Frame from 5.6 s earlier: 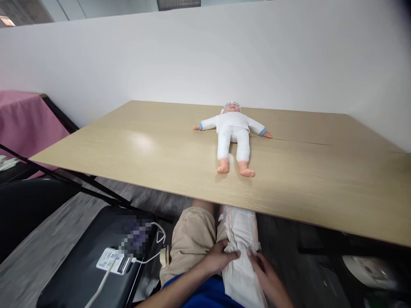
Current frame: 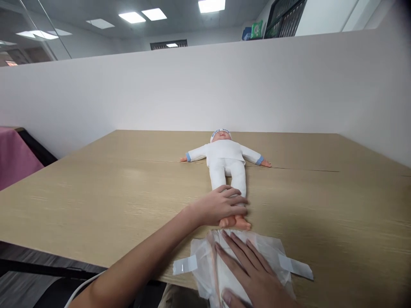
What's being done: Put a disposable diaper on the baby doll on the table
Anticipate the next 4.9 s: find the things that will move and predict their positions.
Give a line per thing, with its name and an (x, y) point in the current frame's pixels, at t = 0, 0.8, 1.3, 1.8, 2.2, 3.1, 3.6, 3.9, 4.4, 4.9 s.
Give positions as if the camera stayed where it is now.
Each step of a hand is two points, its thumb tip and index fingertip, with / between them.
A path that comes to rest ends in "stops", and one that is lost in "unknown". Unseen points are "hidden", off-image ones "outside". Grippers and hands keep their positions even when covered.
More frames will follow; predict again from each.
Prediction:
baby doll in white outfit: (226, 166) (222, 148) (218, 150) (226, 162) (223, 161) (224, 178) stops
white disposable diaper: (239, 272) (229, 215) (225, 188) (227, 191) (227, 191) (225, 184) (223, 161) (224, 174) (228, 180) (226, 178)
left hand: (233, 215)/(242, 214) (246, 151)/(248, 139) (244, 158)/(246, 145) (215, 195)/(224, 181) (195, 203)/(215, 193) (214, 187)/(213, 191) (217, 142)/(213, 150) (215, 154)/(213, 164) (242, 159)/(238, 158) (248, 178)/(242, 166)

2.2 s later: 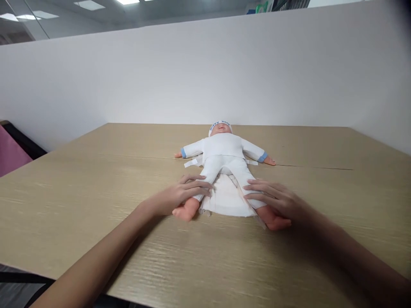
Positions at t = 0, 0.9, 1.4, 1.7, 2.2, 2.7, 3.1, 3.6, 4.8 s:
baby doll in white outfit: (223, 160) (224, 180) stops
white disposable diaper: (227, 195) (225, 186) (223, 158) (224, 174) (228, 181) (226, 179) (224, 182) (222, 178) (223, 182)
left hand: (191, 208)/(213, 198) (213, 190)/(211, 195) (216, 137)/(212, 146) (213, 151)/(211, 162) (246, 157)/(240, 156) (252, 179)/(245, 164) (245, 179)/(242, 151) (197, 165)/(194, 162) (191, 162)/(184, 171)
right hand: (263, 199)/(246, 199) (248, 193)/(241, 192) (231, 143)/(235, 151) (235, 156)/(238, 166) (256, 176)/(262, 179) (259, 165)/(267, 177) (232, 160)/(237, 164) (239, 171)/(229, 162) (206, 166)/(204, 172)

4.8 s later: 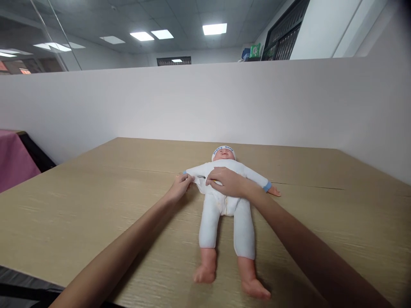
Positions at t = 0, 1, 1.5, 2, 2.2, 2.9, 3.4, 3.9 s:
left hand: (196, 177)/(190, 185) (215, 174)/(210, 176) (222, 192)/(218, 199) (227, 214)/(215, 215) (225, 212)/(217, 216) (225, 211)/(215, 202) (225, 209)/(223, 206) (220, 202)/(219, 198)
right hand: (209, 182)/(208, 187) (220, 175)/(222, 181) (229, 202)/(228, 199) (234, 215)/(241, 222) (234, 220)/(234, 218) (232, 215)/(238, 209) (234, 212)/(236, 213) (239, 206)/(240, 206)

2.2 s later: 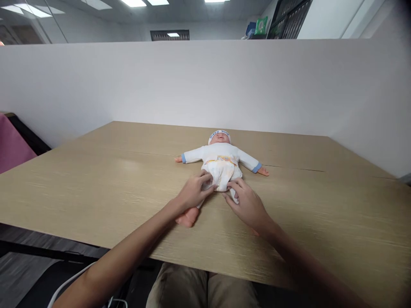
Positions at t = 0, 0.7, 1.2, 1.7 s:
left hand: (218, 186)/(211, 189) (218, 186)/(210, 178) (218, 184)/(216, 182) (214, 177)/(214, 176)
right hand: (226, 193)/(226, 192) (224, 189)/(230, 185) (226, 186)/(228, 188) (231, 181)/(232, 183)

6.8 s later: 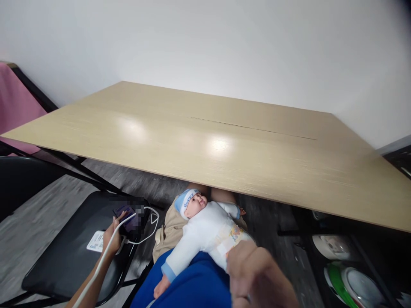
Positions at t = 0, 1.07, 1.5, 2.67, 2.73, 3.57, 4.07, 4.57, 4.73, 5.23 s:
white disposable diaper: (234, 241) (234, 241) (234, 241) (234, 241) (234, 241) (234, 241) (237, 251) (234, 255) (234, 259) (233, 256)
right hand: outside/(231, 296) (176, 305)/(186, 301) (213, 248)/(213, 241) (238, 226)/(235, 222) (239, 225)/(236, 222) (234, 226)/(233, 223) (237, 220)/(234, 220) (224, 233)/(225, 233) (221, 243)/(221, 237) (228, 235)/(223, 233)

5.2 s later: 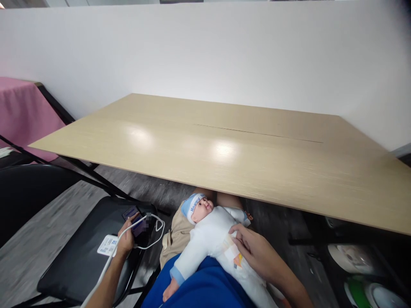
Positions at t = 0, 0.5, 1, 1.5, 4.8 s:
white disposable diaper: (241, 258) (244, 256) (238, 262) (266, 284) (232, 202)
left hand: (130, 223)/(138, 215) (130, 223)/(137, 215) (125, 226)/(130, 220) (165, 247)/(169, 262) (261, 290)/(258, 264)
right hand: (235, 240)/(230, 237) (226, 266)/(221, 265) (231, 237)/(226, 237) (268, 258)/(273, 282) (265, 211)/(257, 209)

